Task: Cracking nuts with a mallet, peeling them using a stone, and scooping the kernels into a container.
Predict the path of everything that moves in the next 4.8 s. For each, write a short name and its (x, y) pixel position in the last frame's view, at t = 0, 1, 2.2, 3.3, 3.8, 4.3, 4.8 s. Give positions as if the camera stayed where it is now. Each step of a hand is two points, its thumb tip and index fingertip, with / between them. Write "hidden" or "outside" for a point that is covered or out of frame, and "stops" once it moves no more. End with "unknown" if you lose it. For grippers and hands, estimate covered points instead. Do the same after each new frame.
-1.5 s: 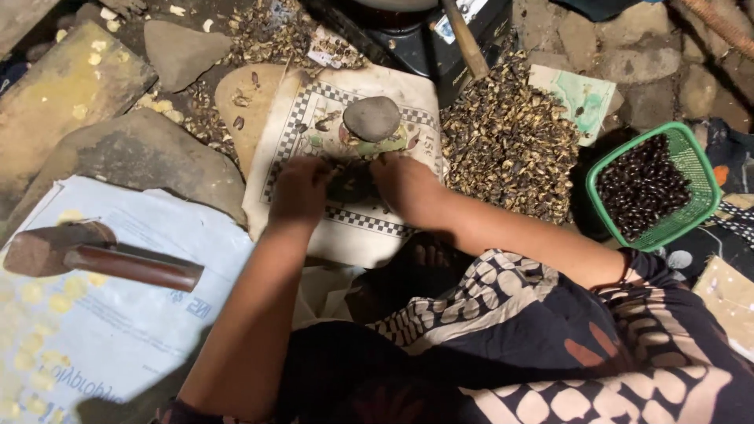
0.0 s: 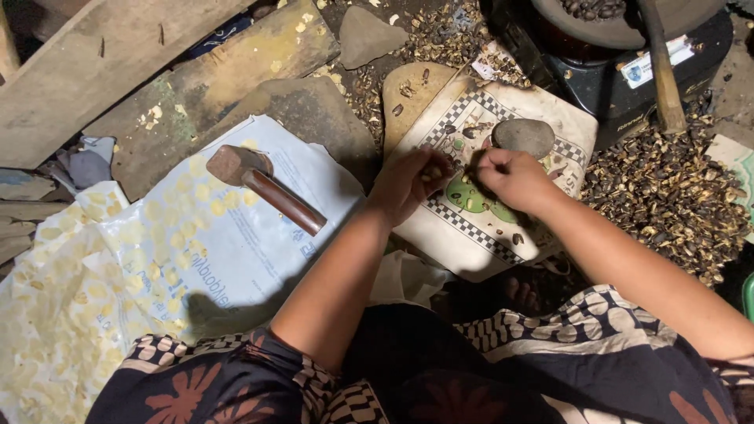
slotted metal ladle with wooden handle: (655, 47) (655, 47) outside (632, 11) outside outside outside
handful of pale yellow nut kernels: (431, 174) (436, 174) (450, 174) (468, 175) (474, 180) (483, 184) (483, 190)
left hand: (439, 152)/(449, 160) (440, 144)/(441, 151) (474, 163)/(466, 173) (473, 164)/(454, 173) (477, 159)/(477, 160) (482, 165)/(495, 162) (480, 160)/(499, 169)
right hand: (477, 183)/(476, 183) (471, 197)/(472, 187) (675, 72)/(668, 68) (689, 76)/(670, 79) (736, 72)/(749, 30) (729, 77)/outside outside

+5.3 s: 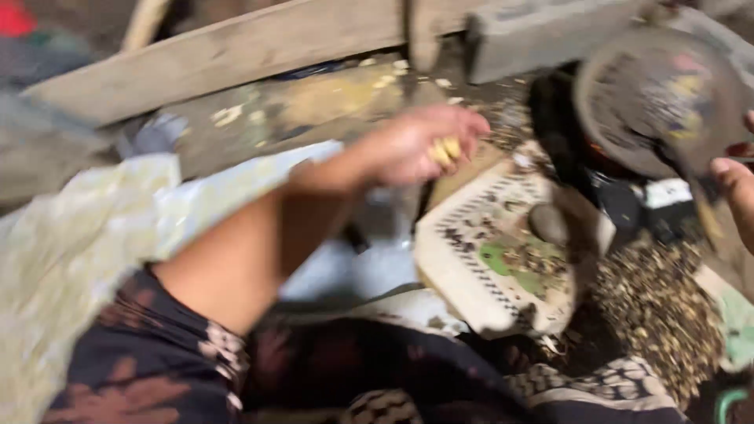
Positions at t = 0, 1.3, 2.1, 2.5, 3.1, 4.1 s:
mallet with square head and brown handle: (336, 218) (348, 102) (325, 151) (345, 136) (330, 152) (353, 172)
handful of pale yellow nut kernels: (444, 150) (236, 216) stops
left hand: (462, 126)/(483, 130) (330, 174)/(330, 175) (306, 176)/(305, 174) (315, 167)/(309, 145) (271, 209)/(264, 204) (266, 223)/(262, 211)
right hand: (709, 159)/(744, 117) (359, 127)/(379, 133) (330, 172)/(349, 169) (367, 147)/(367, 170) (336, 163)/(357, 144) (352, 188)/(373, 174)

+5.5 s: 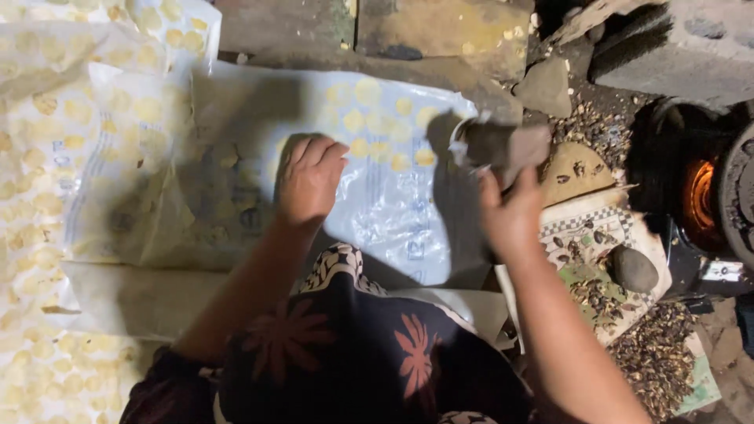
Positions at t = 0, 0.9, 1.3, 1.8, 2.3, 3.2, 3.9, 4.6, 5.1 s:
mallet with square head and brown handle: (504, 153) (453, 181) (465, 184) (535, 172) (439, 181) (423, 170) (522, 151) (427, 193) (419, 183)
left hand: (347, 157)/(348, 147) (348, 170)/(334, 132) (331, 161)/(330, 152) (411, 173)/(403, 177) (322, 162)/(323, 151) (314, 168)/(312, 158) (373, 180)/(374, 170) (344, 184)/(341, 183) (361, 184)/(355, 171)
right hand: (474, 170)/(495, 172) (440, 200)/(467, 197) (453, 196)/(473, 192) (500, 190)/(487, 230) (429, 200)/(449, 188) (408, 199)/(433, 196) (477, 174)/(490, 223) (417, 210)/(437, 204) (407, 191)/(410, 201)

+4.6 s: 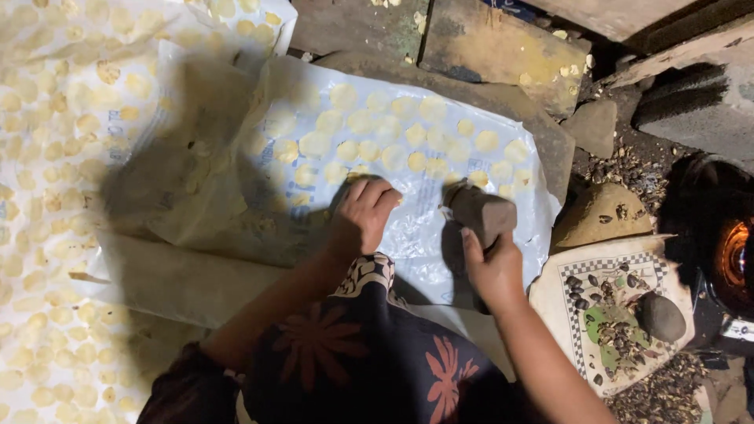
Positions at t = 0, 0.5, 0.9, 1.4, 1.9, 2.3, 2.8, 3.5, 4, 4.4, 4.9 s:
mallet with square head and brown handle: (481, 219) (489, 211) (465, 184) (452, 185) (450, 204) (457, 193) (434, 196) (598, 160) (417, 158) (412, 177) (387, 208)
left hand: (403, 199)/(400, 197) (417, 201)/(413, 188) (355, 196)/(359, 187) (359, 206)/(350, 180) (372, 176)/(365, 138) (365, 158)/(364, 153) (387, 183)/(389, 170) (389, 176)/(386, 177) (329, 188)/(330, 178) (357, 190)/(352, 192) (328, 203)/(326, 190)
right hand: (470, 234)/(488, 231) (477, 217)/(475, 226) (448, 209)/(469, 207) (436, 210)/(466, 194) (439, 225)/(465, 219) (443, 217)/(465, 210) (464, 215)/(470, 225) (484, 233)/(505, 228) (403, 196)/(427, 196) (401, 203)/(421, 201) (387, 228)/(408, 225)

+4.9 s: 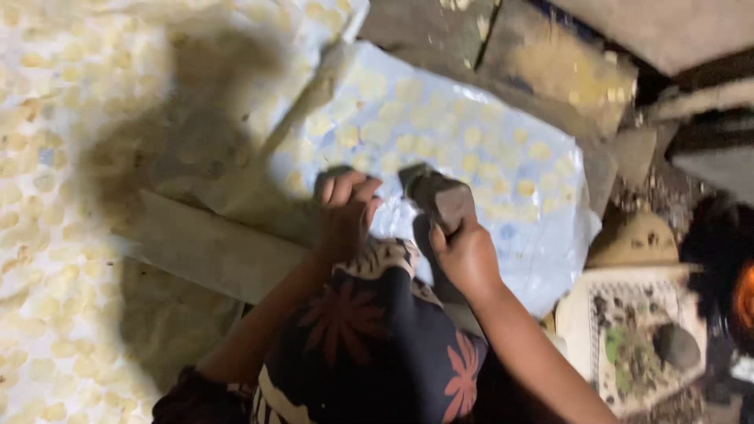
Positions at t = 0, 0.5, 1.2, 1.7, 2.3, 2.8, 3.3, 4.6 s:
mallet with square head and brown handle: (443, 203) (444, 192) (481, 233) stops
left hand: (385, 190)/(386, 178) (377, 178)/(377, 149) (391, 121)/(380, 72) unknown
right hand: (439, 223)/(458, 223) (442, 212)/(463, 214) (494, 228)/(493, 227) outside outside outside outside outside

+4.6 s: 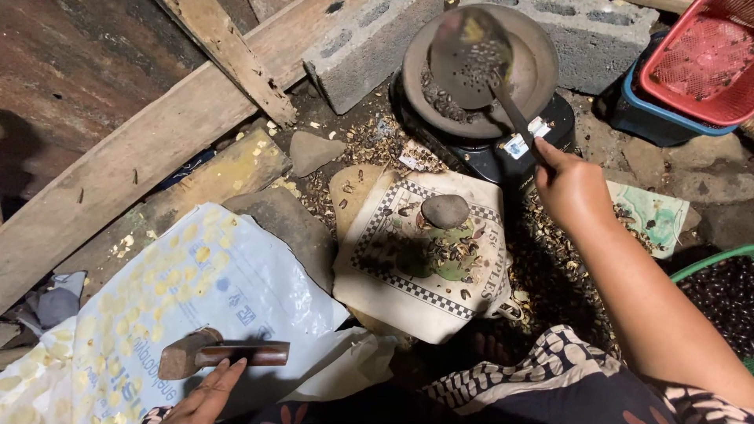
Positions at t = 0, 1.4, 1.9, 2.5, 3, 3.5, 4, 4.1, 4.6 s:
round grey stone: (445, 210) (445, 210) (449, 203) (420, 253) (430, 239) (401, 244) (408, 237) (410, 240) (405, 225)
slotted metal ladle with wooden handle: (501, 94) (479, 137) stops
left hand: outside/(247, 359) (398, 282)/(394, 243) (416, 264)/(414, 259) (397, 254)/(396, 248) (389, 242)/(391, 236) (384, 244)/(383, 232) (390, 243)/(386, 235) (395, 244)/(389, 235) (378, 244)/(378, 232)
right hand: (540, 167)/(536, 136) (426, 262)/(418, 254) (445, 228)/(435, 196) (419, 265)/(416, 238) (425, 259)/(430, 234) (403, 253)/(397, 226) (409, 257)/(406, 231) (407, 258)/(403, 231) (400, 241)/(402, 216)

